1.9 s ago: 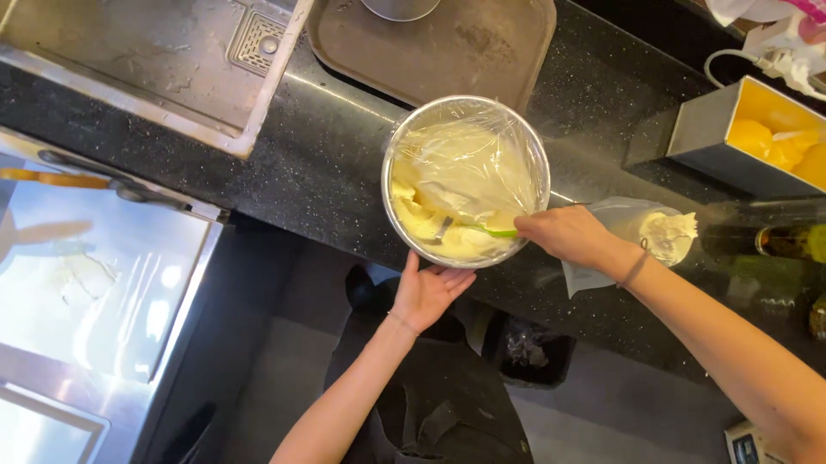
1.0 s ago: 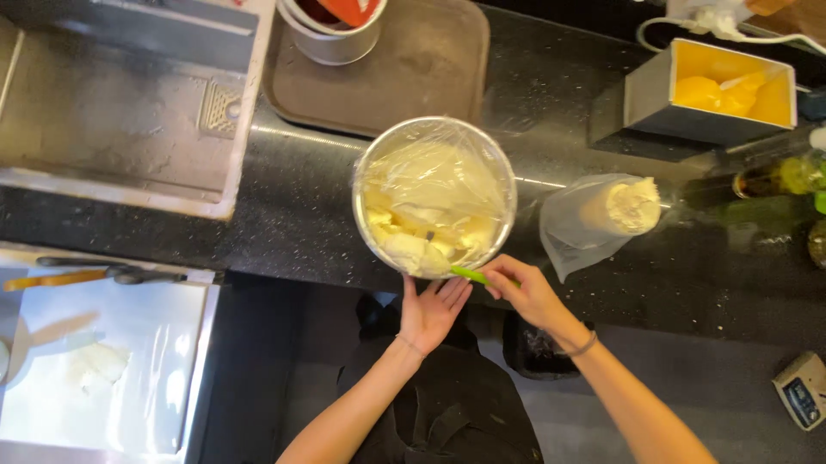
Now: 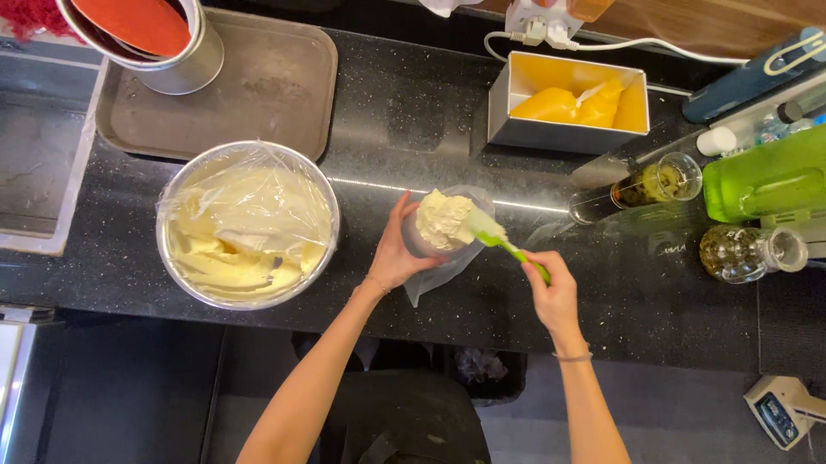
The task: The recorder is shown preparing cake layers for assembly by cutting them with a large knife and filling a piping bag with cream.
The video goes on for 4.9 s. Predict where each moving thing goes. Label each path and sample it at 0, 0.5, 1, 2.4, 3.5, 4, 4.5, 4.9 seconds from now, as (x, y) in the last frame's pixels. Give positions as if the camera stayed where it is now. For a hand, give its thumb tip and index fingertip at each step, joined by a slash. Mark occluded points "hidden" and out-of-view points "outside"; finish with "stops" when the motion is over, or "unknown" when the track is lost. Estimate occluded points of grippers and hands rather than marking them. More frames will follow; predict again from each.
metal bowl of cream with plastic wrap: (248, 226) (248, 226) (263, 256) (228, 242) stops
green spatula: (501, 241) (361, 285) (260, 294) (526, 253) (273, 282) (289, 277) stops
clear piping bag with cream: (445, 228) (435, 241) (435, 241) (435, 241) (431, 232) (428, 228) (415, 234) (426, 271)
tall clear plastic cup: (434, 233) (414, 249) (414, 249) (414, 249) (414, 249) (414, 249) (408, 250) (422, 284)
left hand: (445, 264)/(404, 190) (280, 346)/(299, 358) (105, 319)/(171, 296) (358, 299)/(370, 290) (371, 284)/(378, 275) (393, 282)/(390, 276) (355, 294)/(366, 292) (379, 290)/(388, 291)
right hand: (524, 265)/(524, 255) (369, 306)/(373, 289) (242, 312)/(255, 316) (525, 279)/(521, 272) (312, 306)/(310, 294) (357, 313)/(363, 296) (455, 229)/(443, 230) (462, 249)/(443, 249)

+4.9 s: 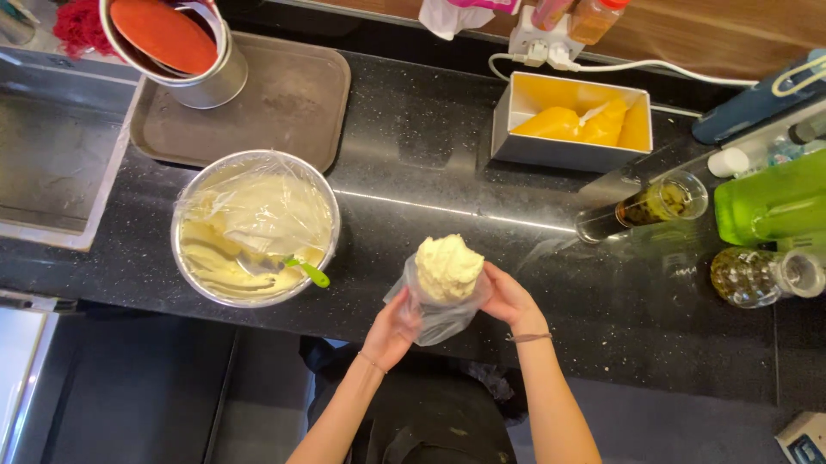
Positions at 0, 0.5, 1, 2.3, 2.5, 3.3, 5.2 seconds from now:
metal bowl of cream with plastic wrap: (256, 228) (256, 228) (256, 228) (256, 228) (256, 228) (318, 246) outside
green spatula: (305, 269) (305, 269) (305, 269) (305, 269) (305, 269) (305, 269) outside
clear piping bag with cream: (445, 277) (485, 251) (545, 249) (474, 128) (401, 199) (428, 195) (428, 195)
tall clear plastic cup: (440, 289) (477, 258) (534, 257) hidden hidden (512, 219) (512, 219)
under-counter fridge door: (102, 429) (102, 429) (102, 429) (102, 429) (102, 429) (102, 429) outside
left hand: (398, 290)/(406, 292) (430, 236)/(450, 225) (490, 215)/(518, 203) (169, 2)/(209, 3) (208, 68)/(213, 66) (279, 328)/(288, 316) outside
right hand: (483, 260)/(464, 257) (538, 236)/(512, 222) (630, 243)/(596, 213) (672, 82)/(649, 50) (480, 166)/(465, 138) (400, 244)/(401, 238) outside

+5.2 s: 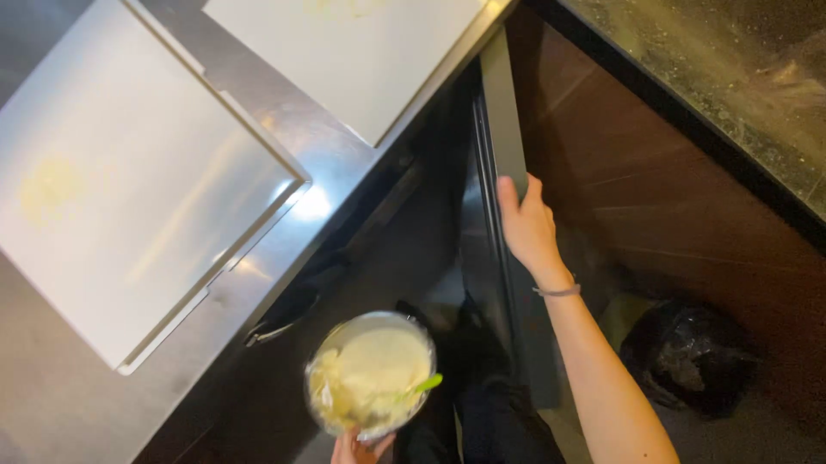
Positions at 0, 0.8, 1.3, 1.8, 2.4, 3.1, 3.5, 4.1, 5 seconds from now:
clear piping bag with cream: outside outside outside outside outside hidden outside (299, 233) hidden
under-counter fridge door: (510, 219) (546, 127) (528, 147) (487, 187) (487, 187) (487, 187) (487, 187) hidden hidden
left hand: (361, 405)/(368, 396) (333, 241)/(338, 237) (431, 276)/(447, 279) unknown
right hand: (520, 186)/(539, 180) (568, 178)/(604, 166) (485, 213)/(520, 184) outside outside unknown

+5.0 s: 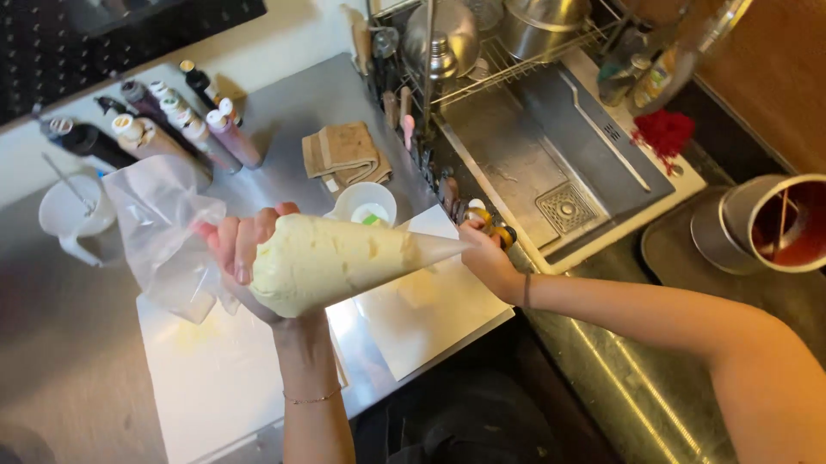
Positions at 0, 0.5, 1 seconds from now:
clear piping bag with cream: (323, 258) (552, 299) outside
yellow-handled scissors: (488, 227) outside outside
left hand: (202, 219)/(238, 272) (513, 251)/(558, 263) outside
right hand: (489, 246)/(489, 236) outside outside

